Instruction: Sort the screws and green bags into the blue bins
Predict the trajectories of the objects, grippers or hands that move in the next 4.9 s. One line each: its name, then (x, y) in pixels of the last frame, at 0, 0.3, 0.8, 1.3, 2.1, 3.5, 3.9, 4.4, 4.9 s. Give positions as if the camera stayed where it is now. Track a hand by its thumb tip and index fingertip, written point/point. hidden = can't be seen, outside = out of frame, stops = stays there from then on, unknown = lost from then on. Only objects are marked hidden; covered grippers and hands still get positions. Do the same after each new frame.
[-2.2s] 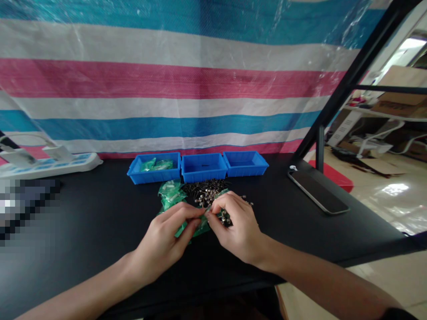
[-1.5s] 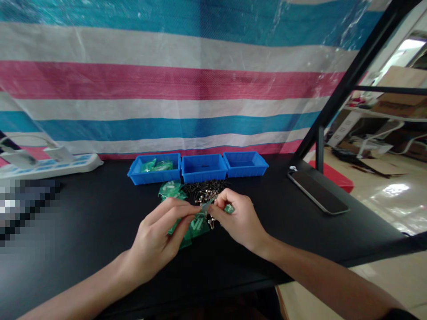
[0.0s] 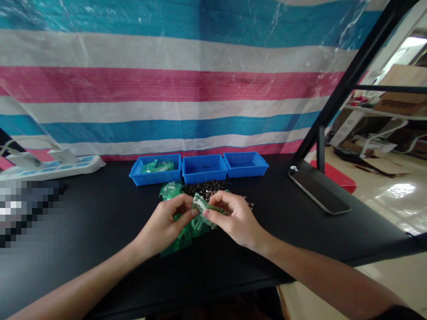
green plastic bag of parts: (204, 206) (204, 204) (163, 166) (150, 166) stops
green plastic bag of parts: (171, 189) (171, 189) (171, 189) (171, 189) (171, 189) (172, 192) (171, 192) (171, 191) (185, 192)
green plastic bag of parts: hidden hidden hidden hidden (227, 203) (230, 191) (228, 195) (225, 197) (221, 202)
left hand: (198, 210)/(195, 213) (196, 208)/(196, 210) (161, 175)/(158, 174) (147, 166)/(144, 167) (169, 182)/(166, 168) (168, 189)/(170, 182) (171, 189)/(172, 186) (170, 191)/(170, 184) (180, 189)/(179, 189)
right hand: (204, 211)/(210, 213) (205, 209)/(211, 208) (213, 201)/(223, 205) (216, 200)/(218, 203) (230, 192)/(228, 183) (225, 191)/(224, 168) (218, 195)/(216, 181) (216, 199)/(213, 184) (210, 213)/(210, 191)

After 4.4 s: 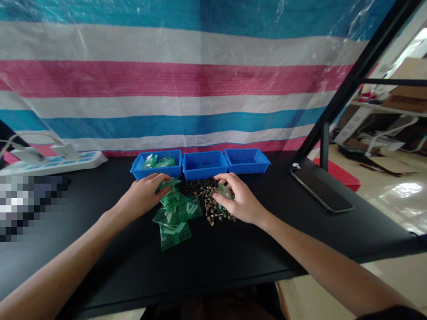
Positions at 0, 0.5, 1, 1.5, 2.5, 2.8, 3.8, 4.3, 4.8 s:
green plastic bag of parts: (171, 187) (184, 187) (198, 197) stops
left hand: (170, 186)/(170, 180) (180, 184)/(179, 185) (195, 196)/(194, 193) (198, 206)/(197, 207) (198, 200)/(195, 197) (199, 201)/(198, 198) (201, 204)/(204, 203) stops
right hand: (216, 195)/(213, 180) (209, 209)/(211, 187) (209, 203)/(206, 196) (210, 205)/(205, 198) (215, 207)/(206, 200) (209, 205)/(207, 198) (205, 207)/(205, 206) (206, 207)/(206, 208) (206, 208)/(207, 210)

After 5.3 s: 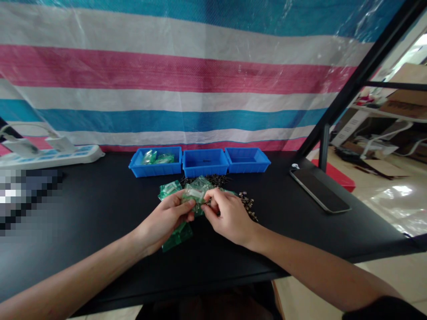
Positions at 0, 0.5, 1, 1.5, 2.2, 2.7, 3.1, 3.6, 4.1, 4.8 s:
left hand: (202, 201)/(203, 200) (204, 205)/(204, 202) (200, 197)/(199, 205) (200, 200)/(199, 200) (202, 203)/(201, 199) (194, 205)/(195, 192) (194, 207)/(195, 199) (197, 203)/(191, 208) (198, 205)/(191, 205) (190, 209)/(188, 214)
right hand: (207, 206)/(205, 202) (205, 206)/(205, 207) (204, 205)/(207, 212) (205, 204)/(207, 211) (200, 205)/(204, 206) (205, 204)/(213, 202) (206, 206)/(213, 201) (205, 210)/(215, 204) stops

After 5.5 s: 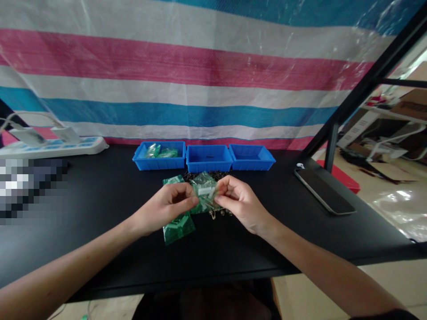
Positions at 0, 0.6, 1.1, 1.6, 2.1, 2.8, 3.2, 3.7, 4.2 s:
left hand: (202, 199)/(193, 206) (201, 198)/(193, 202) (199, 201)/(198, 200) (198, 196)/(197, 196) (199, 204)/(197, 201) (196, 198)/(200, 174) (195, 201)/(205, 183) (194, 198)/(199, 200) (195, 193)/(194, 181)
right hand: (213, 198)/(218, 192) (212, 198)/(218, 202) (214, 194)/(219, 199) (214, 194)/(220, 199) (214, 194)/(216, 197) (212, 205)/(208, 199) (211, 206)/(209, 206) (210, 206)/(209, 207) (208, 201)/(211, 207)

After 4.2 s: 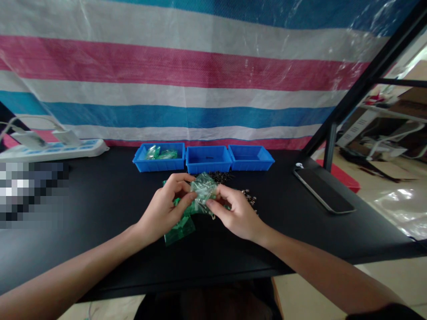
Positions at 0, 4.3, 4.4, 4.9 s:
green plastic bag of parts: (204, 191) (213, 168) (226, 170) (248, 169)
left hand: (194, 193)/(193, 182) (209, 166)/(206, 164) (221, 166)/(219, 164) (245, 162)/(243, 160)

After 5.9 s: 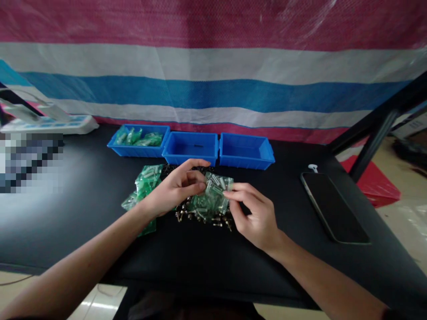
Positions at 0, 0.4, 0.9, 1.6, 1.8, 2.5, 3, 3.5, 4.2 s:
left hand: (207, 184)/(210, 165) (207, 184)/(210, 174) (208, 186)/(209, 179) (209, 186)/(211, 183) (208, 186)/(211, 183) (209, 185)/(211, 185) (208, 184)/(211, 185) (210, 184)/(211, 185) (208, 184)/(207, 186)
right hand: (234, 198)/(223, 198) (227, 200)/(230, 182) stops

